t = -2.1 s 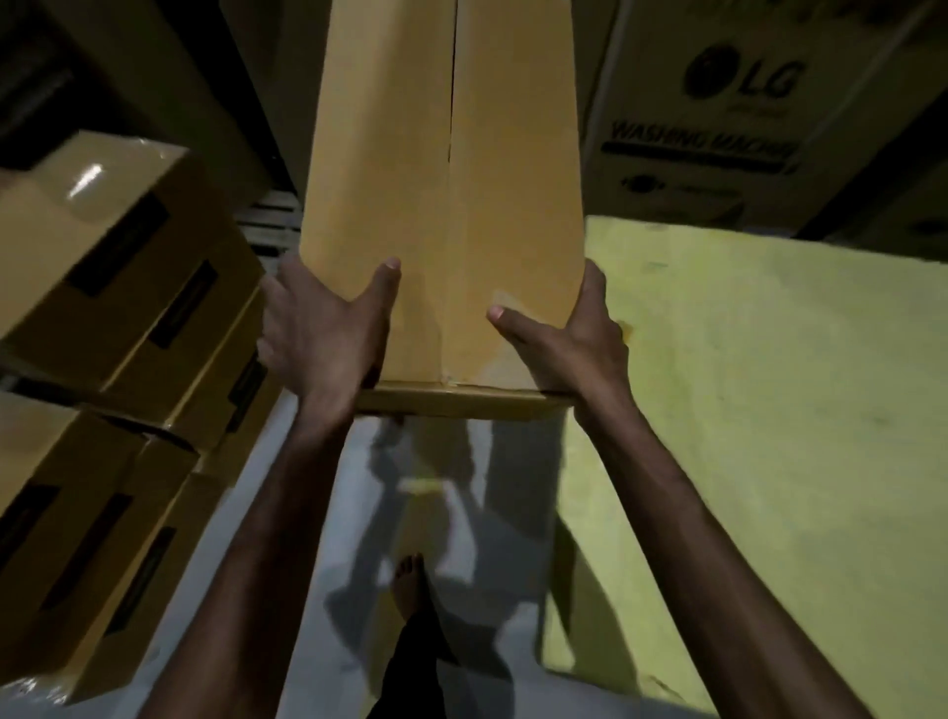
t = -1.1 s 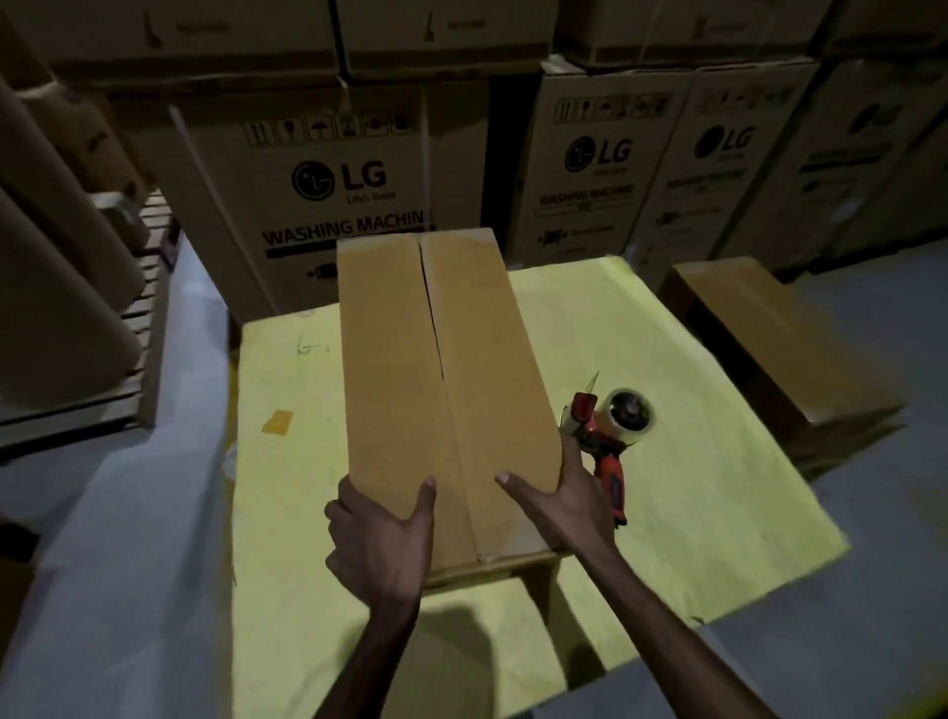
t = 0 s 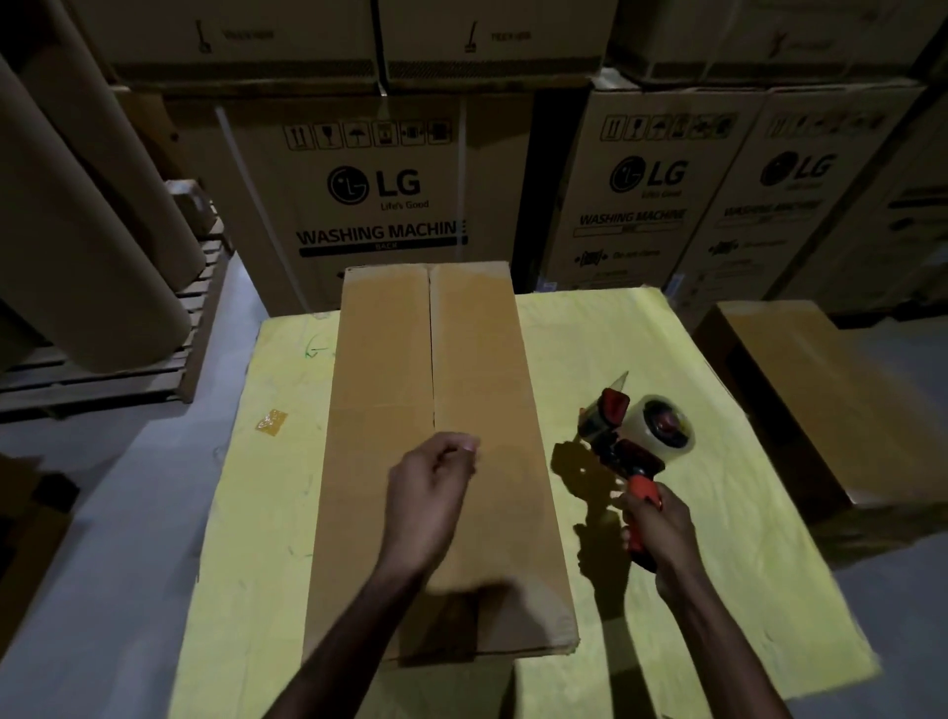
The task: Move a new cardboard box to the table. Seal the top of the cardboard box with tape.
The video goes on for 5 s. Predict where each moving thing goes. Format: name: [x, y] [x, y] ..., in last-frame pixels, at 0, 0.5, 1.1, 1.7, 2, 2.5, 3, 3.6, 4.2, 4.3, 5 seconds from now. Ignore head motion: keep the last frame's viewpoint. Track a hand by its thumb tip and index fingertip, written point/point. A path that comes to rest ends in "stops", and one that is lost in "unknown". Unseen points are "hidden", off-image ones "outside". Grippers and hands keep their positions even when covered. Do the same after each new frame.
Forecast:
red and black tape dispenser: [634, 448] [548, 435] [533, 423] [464, 280] [467, 238] [444, 271] [443, 275] [437, 279] [431, 287] [421, 286] [405, 330]
left hand: [465, 444]/[480, 441] [473, 425]/[503, 464] [452, 444]/[468, 464] [420, 294]/[419, 308] [435, 249]/[432, 262] [427, 247]/[424, 255] [431, 252]/[428, 259] [425, 263]/[423, 269] [429, 263]/[417, 279] [426, 263]/[414, 282] [429, 271]/[405, 291]
right hand: [622, 500]/[622, 495] [599, 520]/[600, 467] [564, 501]/[583, 460] [466, 343]/[486, 318] [457, 292]/[478, 276] [430, 329]/[450, 305] [423, 337]/[444, 313] [415, 337]/[438, 314] [413, 343]/[441, 319] [407, 335]/[435, 311] [395, 374]/[425, 338]

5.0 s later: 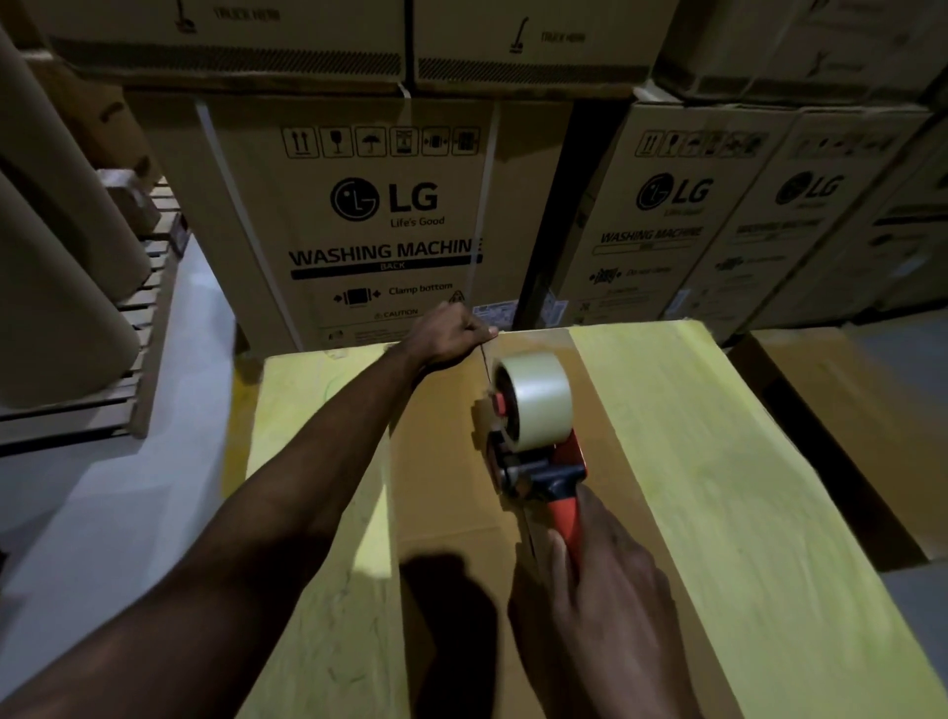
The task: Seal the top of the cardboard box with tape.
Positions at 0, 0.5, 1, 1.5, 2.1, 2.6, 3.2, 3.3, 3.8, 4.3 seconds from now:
long brown cardboard box: [521, 511] [521, 511] [521, 511] [521, 511] [521, 511] [521, 511] [521, 511] [521, 511] [523, 603] [532, 584]
red and black tape dispenser: [536, 445] [544, 484] [558, 514] [583, 684] outside outside outside outside outside outside
left hand: [497, 327]/[468, 352] [517, 411]/[528, 359] [512, 457]/[529, 429] [542, 461]/[559, 415] [532, 613]/[564, 554] [496, 662]/[523, 624] [509, 708]/[546, 636] outside/[554, 681] outside outside
right hand: [546, 521]/[567, 459] [556, 568]/[581, 502] [558, 609]/[591, 542] outside/[611, 716] outside outside outside outside outside outside

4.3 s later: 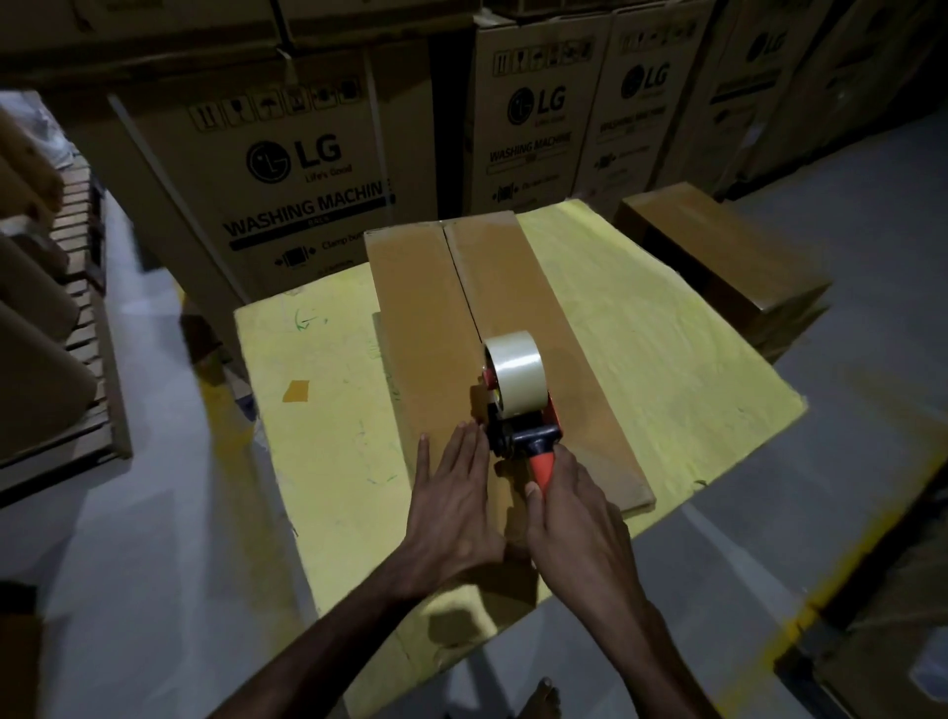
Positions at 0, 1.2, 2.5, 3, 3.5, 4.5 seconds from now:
long brown cardboard box: [483, 371] [467, 311] [471, 284] stops
red and black tape dispenser: [521, 411] [557, 315] [565, 363] [570, 379] [579, 427] [555, 454]
left hand: [532, 522]/[482, 423] [537, 407]/[487, 316] [516, 400]/[512, 311] unknown
right hand: [531, 477]/[551, 433] [584, 372]/[588, 349] [592, 429]/[600, 388] [590, 452]/[601, 405] [594, 506]/[604, 469] [554, 491]/[572, 472]

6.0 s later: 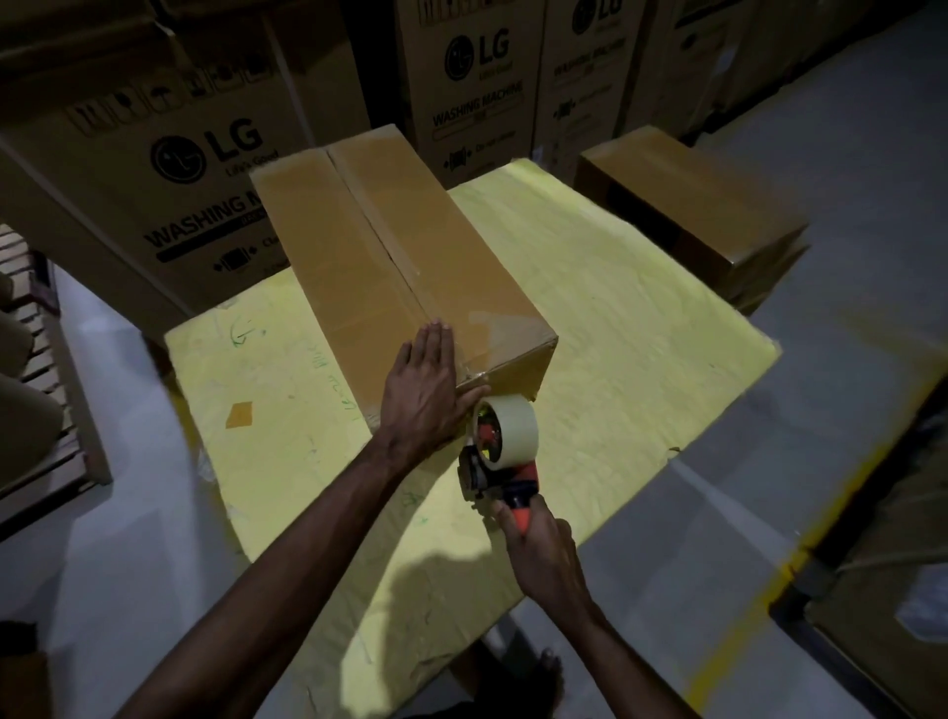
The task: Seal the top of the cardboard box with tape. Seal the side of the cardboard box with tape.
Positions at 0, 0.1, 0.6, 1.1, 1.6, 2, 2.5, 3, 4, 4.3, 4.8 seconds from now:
red and black tape dispenser: [501, 460] [507, 464] [597, 449] [585, 352] [581, 309] [594, 242] [487, 293] [449, 304] [442, 280] [443, 288] [424, 295]
left hand: [489, 385]/[439, 327] [488, 382]/[439, 326] [465, 378]/[418, 318] [440, 409]/[464, 362] [477, 453]/[460, 412] [502, 345]/[508, 348] [412, 314]/[436, 322] [402, 383]/[413, 362] [393, 389]/[397, 383] [375, 392]/[381, 373] [405, 409]/[407, 396]
right hand: [496, 501]/[508, 509] [503, 504]/[515, 529] [593, 455]/[569, 489] [593, 358]/[569, 383] [600, 318]/[573, 342] [632, 259]/[597, 300] [549, 311]/[528, 327] [498, 329]/[470, 335] [491, 300]/[464, 323] [493, 306]/[468, 324] [476, 314]/[449, 315]

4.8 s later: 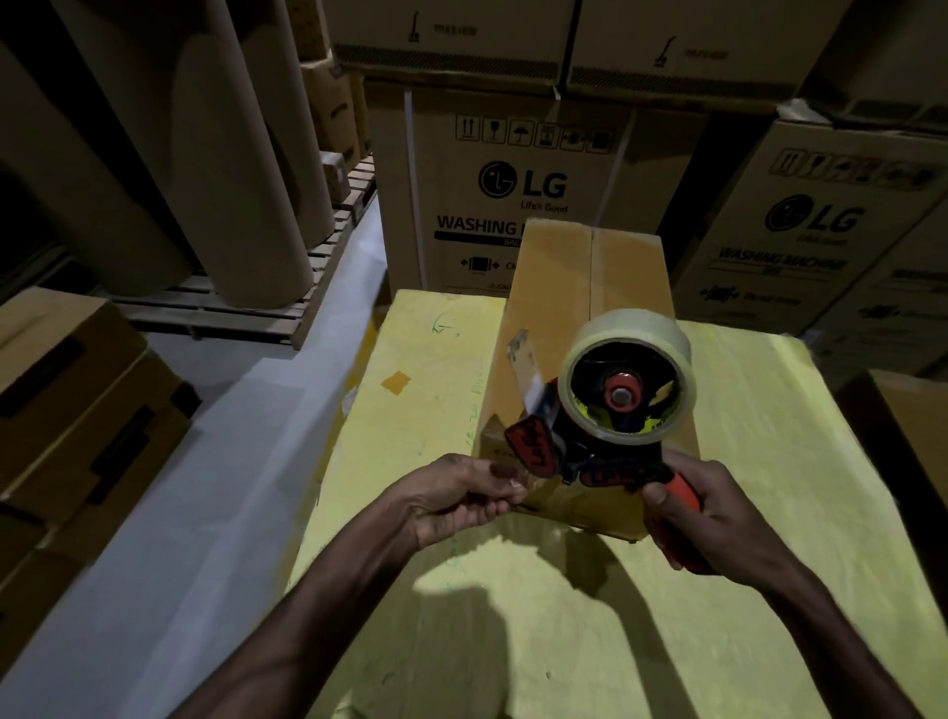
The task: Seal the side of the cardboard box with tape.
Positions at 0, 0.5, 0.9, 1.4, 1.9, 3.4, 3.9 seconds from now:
red and black tape dispenser: [607, 426] [554, 416] [549, 398] [618, 413] [613, 409] [656, 446] [689, 454]
left hand: [515, 496]/[525, 488] [467, 437]/[479, 442] [456, 418]/[461, 423] [468, 417]/[455, 437] [470, 424]/[459, 445] [506, 457]/[499, 415] [582, 505]/[588, 443]
right hand: [644, 480]/[616, 458] [600, 455]/[583, 445] [604, 433]/[595, 423] [678, 454]/[652, 419] [674, 449]/[648, 416] [734, 476]/[718, 446] [776, 492]/[756, 457]

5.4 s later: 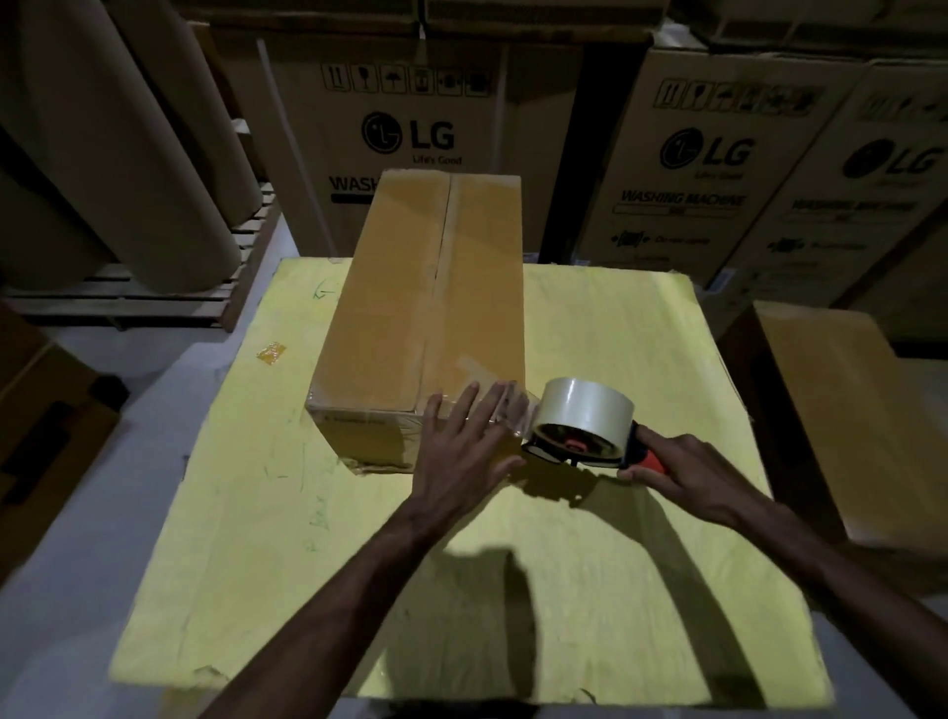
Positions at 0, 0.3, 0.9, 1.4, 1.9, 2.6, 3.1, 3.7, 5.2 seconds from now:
long brown cardboard box: [432, 308] [432, 308] [432, 308] [432, 308] [432, 308] [432, 308] [432, 308] [432, 308] [398, 268]
red and black tape dispenser: [585, 436] [574, 445] [582, 465] [571, 476] [569, 467] [627, 516] [563, 476] [628, 512] [560, 405]
left hand: [519, 456]/[509, 394] [500, 443]/[502, 397] [503, 446]/[505, 403] [507, 440]/[504, 392] [501, 444]/[504, 400] [503, 439]/[504, 392] [503, 439]/[505, 396] [477, 392]/[469, 345] [312, 332]/[304, 329]
right hand: [625, 472]/[614, 432] [599, 490]/[595, 454] [600, 499]/[604, 467] [603, 509]/[601, 478] [593, 506]/[609, 502] [661, 567]/[661, 537] [592, 524]/[619, 506] [649, 540]/[683, 595] [463, 330]/[502, 322]

